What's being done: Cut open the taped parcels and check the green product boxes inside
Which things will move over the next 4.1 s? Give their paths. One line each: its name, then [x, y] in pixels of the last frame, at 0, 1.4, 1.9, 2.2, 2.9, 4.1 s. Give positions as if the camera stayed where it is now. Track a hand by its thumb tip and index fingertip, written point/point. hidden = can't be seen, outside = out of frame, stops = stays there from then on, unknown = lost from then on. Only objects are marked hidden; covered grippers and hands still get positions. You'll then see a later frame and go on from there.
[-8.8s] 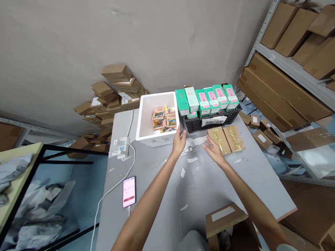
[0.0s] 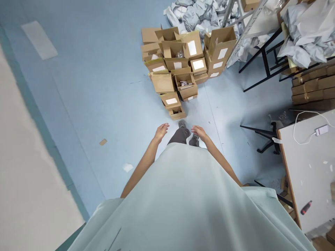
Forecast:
right hand: [193, 127]/[192, 127] [211, 145]/[210, 145] [212, 148]/[211, 147] [218, 154]/[218, 154] [276, 178]/[270, 174] outside/[332, 206]

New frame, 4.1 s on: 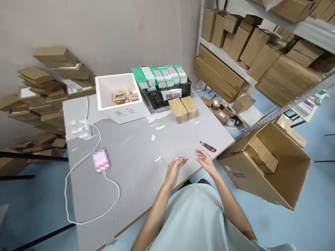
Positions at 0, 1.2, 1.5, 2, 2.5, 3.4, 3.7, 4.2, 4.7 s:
taped cardboard parcel with white label: [189, 107] [196, 107] [202, 127] [163, 179] [166, 175] [163, 172] [159, 171] [164, 175] [165, 176]
left hand: [183, 158]/[182, 163] [186, 143]/[178, 156] [169, 153]/[160, 165] [150, 187]/[148, 185] [159, 189]/[157, 180] [151, 189]/[151, 184] [143, 186]/[144, 181] [148, 183]/[149, 183] [158, 191]/[155, 185]
right hand: [194, 157]/[195, 150] [197, 112]/[203, 107] [204, 135]/[210, 124] [179, 179]/[165, 168] unknown

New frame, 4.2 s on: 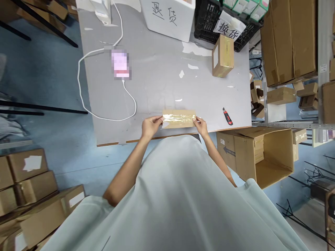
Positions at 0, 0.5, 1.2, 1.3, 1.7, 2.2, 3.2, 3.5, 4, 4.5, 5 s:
taped cardboard parcel with white label: [179, 119] [180, 120] [183, 116] [183, 116] [183, 115] [178, 116] [184, 118] [188, 115] [176, 117] [187, 116] [181, 118]
left hand: [164, 117]/[163, 117] [170, 129]/[167, 122] unknown
right hand: [192, 118]/[192, 117] [188, 125]/[190, 119] [197, 119]/[196, 119] [199, 120]/[196, 120] [196, 120]/[196, 116] [193, 117]/[194, 114] [194, 120]/[196, 114] [194, 117]/[196, 112] [185, 119]/[185, 114] [200, 118]/[201, 113] [196, 117]/[194, 114]

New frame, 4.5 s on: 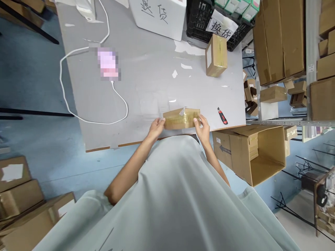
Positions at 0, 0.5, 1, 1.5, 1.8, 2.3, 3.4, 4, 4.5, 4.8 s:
taped cardboard parcel with white label: [182, 119] [175, 120] [171, 120] [179, 118] [176, 118] [175, 119] [189, 117] [190, 114] [189, 115] [187, 118]
taped cardboard parcel with white label: [216, 56] [216, 56] [216, 56] [216, 56] [216, 56] [216, 56] [216, 56] [216, 56] [229, 61] [231, 61]
left hand: [167, 118]/[166, 118] [160, 124]/[159, 119] [153, 121]/[155, 122] [169, 119]/[169, 121] [168, 121]/[166, 117] [160, 118]/[161, 120] [175, 116]/[170, 111] [210, 90]/[206, 84] [174, 105]/[165, 103] [172, 109]/[162, 110]
right hand: [195, 119]/[196, 114] [190, 118]/[188, 115] [182, 122]/[183, 116] [189, 122]/[192, 114] [188, 121]/[186, 115] [182, 124]/[181, 115] [200, 111]/[203, 107] [203, 67]/[215, 61] [219, 72]/[227, 65] [219, 76]/[229, 69]

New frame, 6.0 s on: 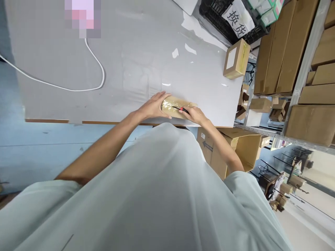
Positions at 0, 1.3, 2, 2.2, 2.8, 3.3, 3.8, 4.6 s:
taped cardboard parcel with white label: [178, 107] [178, 106] [181, 107] [182, 107] [199, 111] [213, 113] [201, 109] [198, 106]
red and black utility knife: [184, 110] [198, 106] [206, 111] [206, 112] [218, 120] [232, 122] [208, 116] [194, 113]
left hand: [173, 120]/[171, 95] [177, 117]/[169, 93] [174, 115]/[162, 93] [173, 116]/[162, 93] [196, 122]/[203, 106] [199, 120]/[205, 104] [189, 106]/[186, 96] [191, 99]/[189, 99]
right hand: [179, 110]/[180, 111] [191, 108]/[192, 107] [200, 111]/[197, 112] [200, 111]/[196, 112] [211, 119]/[209, 118] [228, 121]/[223, 120] [205, 116]/[202, 113] [189, 114]/[189, 106]

